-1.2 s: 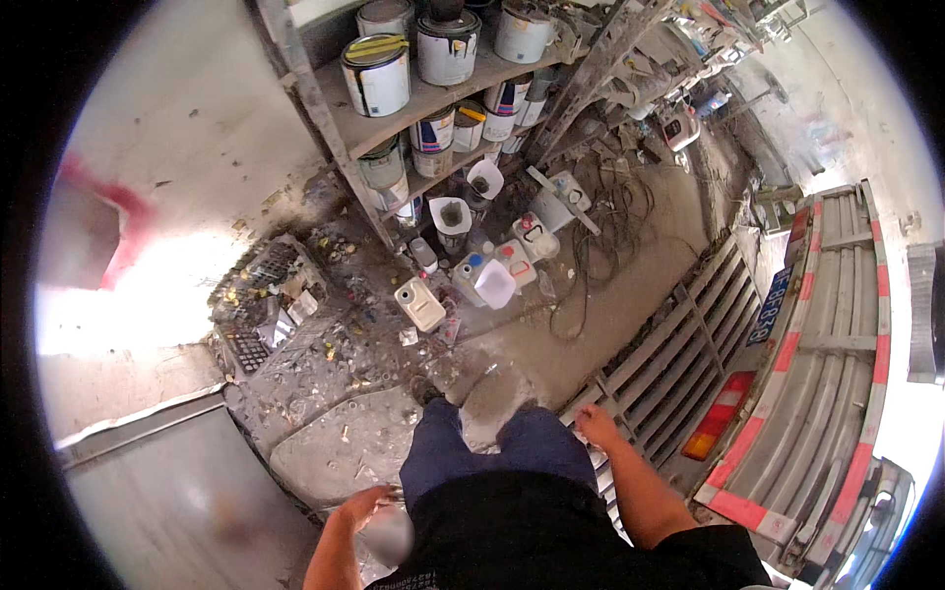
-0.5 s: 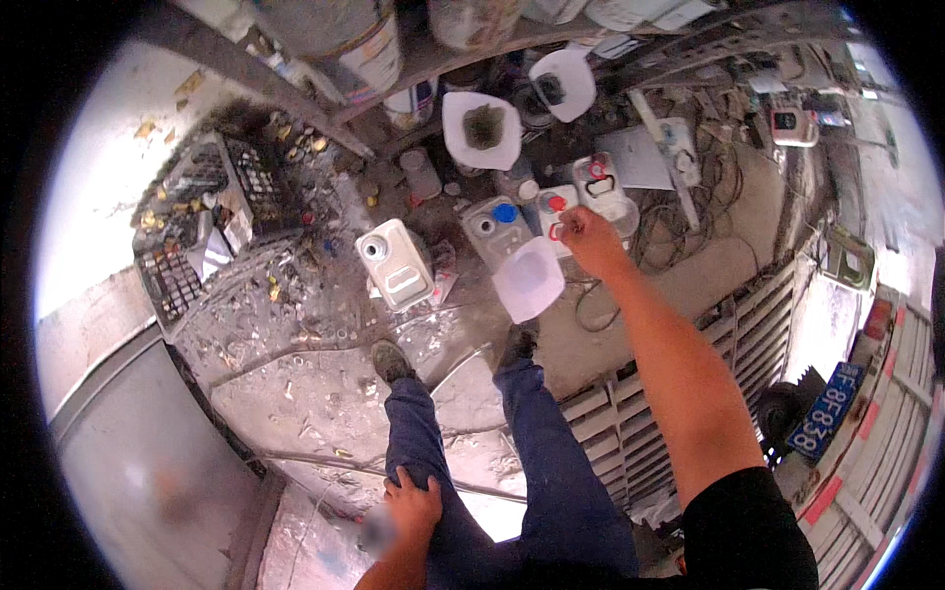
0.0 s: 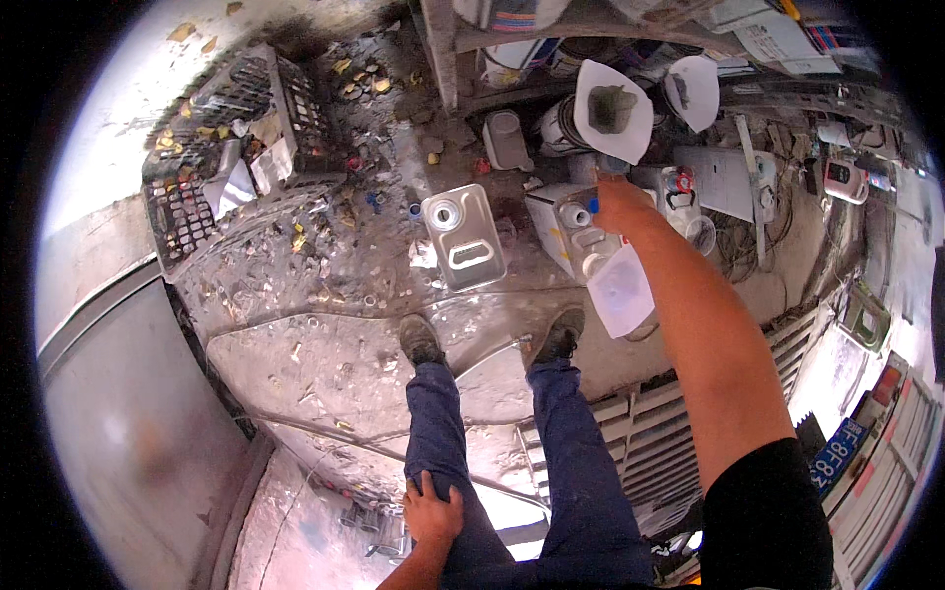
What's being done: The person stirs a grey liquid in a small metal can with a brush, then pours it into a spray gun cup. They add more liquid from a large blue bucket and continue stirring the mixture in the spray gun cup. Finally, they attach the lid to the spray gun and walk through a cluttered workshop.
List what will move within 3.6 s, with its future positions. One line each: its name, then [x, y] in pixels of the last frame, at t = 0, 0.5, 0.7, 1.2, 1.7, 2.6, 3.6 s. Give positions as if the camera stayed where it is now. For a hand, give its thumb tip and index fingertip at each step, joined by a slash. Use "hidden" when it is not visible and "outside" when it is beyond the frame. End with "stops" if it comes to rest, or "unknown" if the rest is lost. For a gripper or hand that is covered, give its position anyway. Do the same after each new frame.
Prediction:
small blue plastic cap: [594, 205] [508, 205] [446, 213] [436, 220] stops
right hand: [602, 215]/[605, 186] [517, 219]/[522, 189] [456, 226]/[454, 197] [452, 230]/[455, 212] [441, 211]/[462, 194] [467, 216]/[471, 204] [458, 231]/[457, 199]

